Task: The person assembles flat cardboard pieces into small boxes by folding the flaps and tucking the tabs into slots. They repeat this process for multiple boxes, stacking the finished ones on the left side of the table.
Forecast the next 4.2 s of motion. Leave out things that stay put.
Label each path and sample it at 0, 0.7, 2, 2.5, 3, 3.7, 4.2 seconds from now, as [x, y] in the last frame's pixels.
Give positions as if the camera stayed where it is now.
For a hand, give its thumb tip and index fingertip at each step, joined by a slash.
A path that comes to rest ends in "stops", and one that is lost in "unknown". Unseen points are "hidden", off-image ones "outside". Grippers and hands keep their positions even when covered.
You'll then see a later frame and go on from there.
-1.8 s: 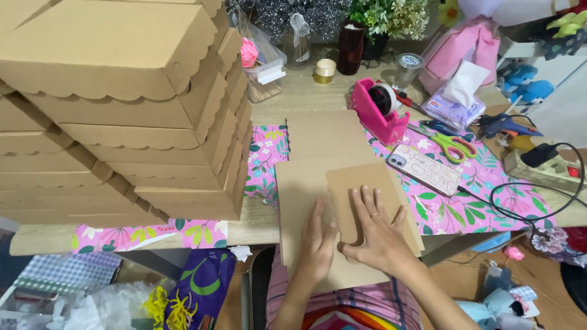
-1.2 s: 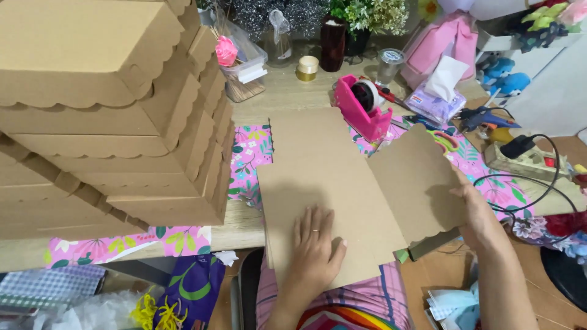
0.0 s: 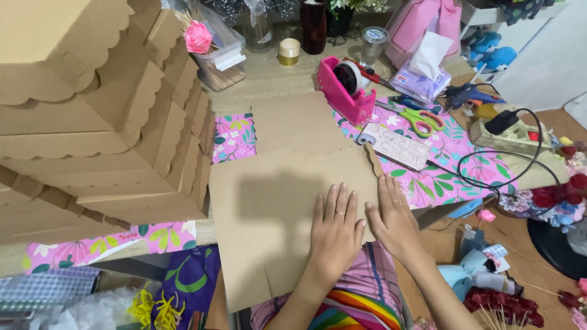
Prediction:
flat scalloped cardboard box blank: [298, 215] [298, 214] [303, 210] [300, 208] [303, 205] [307, 207] [311, 208]
right hand: [369, 203]/[382, 175] [353, 179]/[361, 151] [385, 148]/[384, 177] [394, 164]/[394, 195] [405, 186]/[406, 218] [410, 212]/[405, 238] [427, 229]/[431, 205]

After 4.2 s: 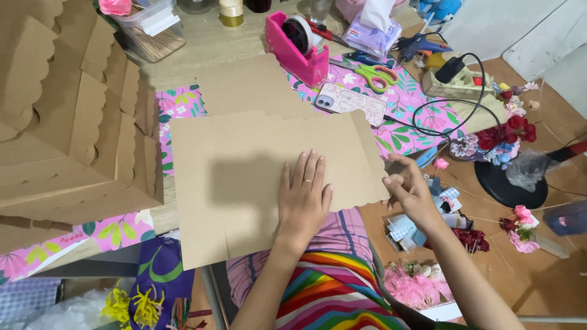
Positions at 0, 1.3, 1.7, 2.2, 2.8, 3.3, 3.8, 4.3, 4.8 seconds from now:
flat scalloped cardboard box blank: [275, 178] [277, 175] [278, 176] [278, 176] [278, 175] [280, 173] [280, 173] [282, 173] [294, 169]
left hand: [330, 186]/[323, 158] [346, 212]/[328, 163] [336, 219]/[337, 176] [340, 212]/[342, 192] [331, 188]/[327, 173] [319, 190]/[330, 173] [320, 189]/[330, 174] [322, 186]/[331, 172] [343, 245]/[322, 187]
right hand: [389, 182]/[391, 158] [380, 176]/[382, 171] [384, 200]/[372, 178] [374, 198]/[371, 185] [368, 180]/[383, 166] [325, 193]/[320, 203] [332, 191]/[326, 200] [369, 179]/[360, 189] [392, 165]/[379, 174]

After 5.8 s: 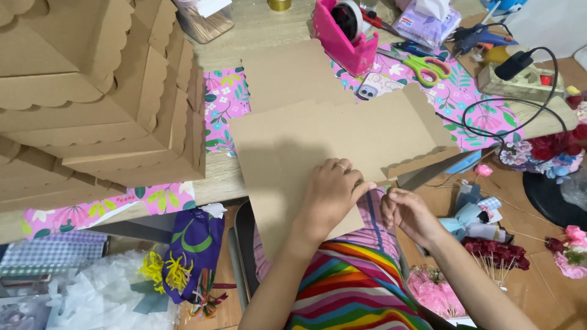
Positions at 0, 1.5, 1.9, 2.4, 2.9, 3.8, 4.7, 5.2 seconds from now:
flat scalloped cardboard box blank: [332, 154] [330, 158] [339, 154] [336, 148] [333, 146] [337, 139] [343, 138] [340, 135]
left hand: [372, 185]/[359, 182] [356, 168]/[345, 146] [386, 216]/[363, 182] [363, 191]/[350, 200] [330, 167]/[323, 148] [333, 166]/[331, 146] [332, 169]/[327, 146] [307, 158]/[314, 150]
right hand: [390, 194]/[392, 208] [355, 195]/[352, 215] [390, 183]/[391, 195] [407, 164]/[384, 189] [352, 197]/[353, 169] [341, 217]/[324, 197] [340, 230]/[331, 209] [318, 199]/[335, 193]

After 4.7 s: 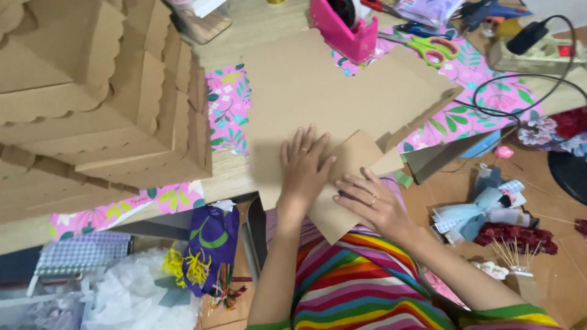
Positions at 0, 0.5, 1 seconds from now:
left hand: [335, 158]/[329, 135] [306, 150]/[314, 140] [306, 175]/[305, 154]
right hand: [345, 220]/[335, 199] [322, 190]/[339, 183] [314, 210]/[310, 193]

